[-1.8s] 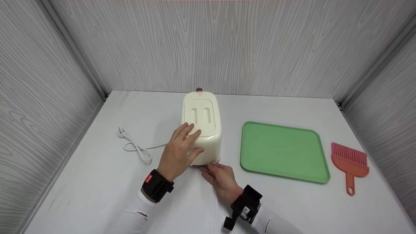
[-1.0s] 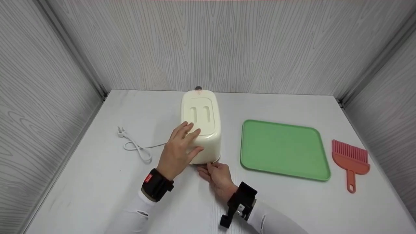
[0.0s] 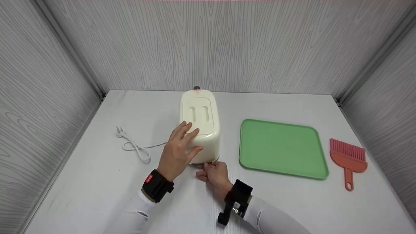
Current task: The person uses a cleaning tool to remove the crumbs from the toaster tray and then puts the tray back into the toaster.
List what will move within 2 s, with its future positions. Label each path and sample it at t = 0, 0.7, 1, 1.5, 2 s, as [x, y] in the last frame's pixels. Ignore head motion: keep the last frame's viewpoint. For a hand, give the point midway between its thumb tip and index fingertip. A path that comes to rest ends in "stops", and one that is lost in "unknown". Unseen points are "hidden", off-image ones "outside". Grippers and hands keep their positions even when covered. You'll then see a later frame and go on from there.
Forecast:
right hand: [200, 161] [200, 161] [202, 167] [206, 168] [210, 162]

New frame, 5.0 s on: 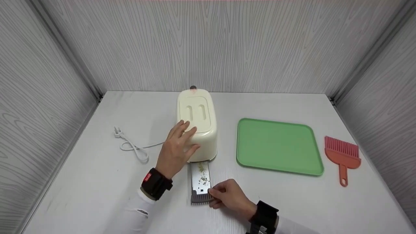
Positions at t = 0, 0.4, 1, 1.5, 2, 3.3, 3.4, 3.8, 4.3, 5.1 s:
metal crumb tray with grey handle: [201, 181] [202, 185] [206, 189] [218, 186] [228, 180] [251, 152] [251, 150] [250, 144] stops
left hand: [195, 134] [195, 134] [195, 134] [195, 134] [195, 134] [228, 159] [231, 158] [239, 157] [240, 152] [239, 152]
right hand: [206, 190] [208, 196] [215, 205] [226, 201] [236, 195] [255, 167] [255, 164] [253, 157] [252, 154] [288, 149]

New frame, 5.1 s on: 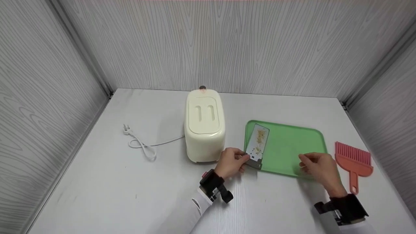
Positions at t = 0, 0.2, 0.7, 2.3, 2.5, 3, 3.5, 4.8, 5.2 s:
metal crumb tray with grey handle: [257, 146] [258, 147] [258, 147] [258, 148] [258, 148] [258, 149] [258, 149] [254, 165] [255, 161]
orange hand brush with pink bristles: [354, 163] [354, 163] [354, 163] [352, 157] [353, 157] [350, 147] [327, 137] [270, 143] [272, 140]
right hand: [297, 153] [311, 153] [340, 166] [357, 170] [357, 165] [354, 155] [336, 146] [287, 146] [287, 144]

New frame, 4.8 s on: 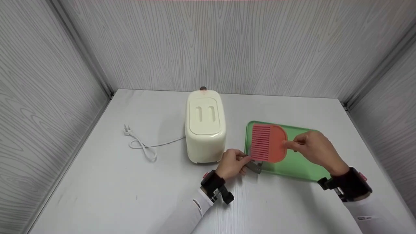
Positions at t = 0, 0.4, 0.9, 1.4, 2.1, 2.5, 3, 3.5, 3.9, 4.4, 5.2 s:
metal crumb tray with grey handle: [255, 166] [255, 162] [257, 152] [257, 152] [255, 153] [256, 151] [258, 151] [256, 154] [256, 154] stops
orange hand brush with pink bristles: [271, 144] [273, 142] [282, 136] [282, 142] [278, 146] [281, 139] [286, 136] [276, 146] [277, 142] [282, 136] [282, 131]
right hand: [288, 147] [288, 145] [297, 140] [299, 146] [298, 149] [297, 144] [299, 141] [292, 149] [295, 146] [298, 141] [295, 134]

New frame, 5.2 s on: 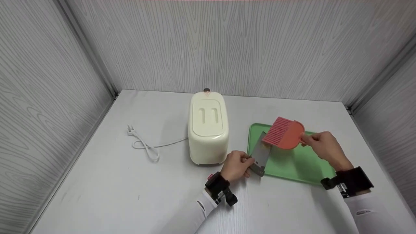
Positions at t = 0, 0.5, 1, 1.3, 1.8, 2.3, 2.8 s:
metal crumb tray with grey handle: [261, 155] [260, 153] [261, 153] [261, 153] [257, 168] [257, 165] [258, 153]
orange hand brush with pink bristles: [285, 134] [288, 137] [296, 138] [293, 138] [275, 147] [276, 149] [282, 145]
right hand: [298, 137] [300, 139] [311, 142] [308, 140] [289, 147] [290, 148] [295, 144]

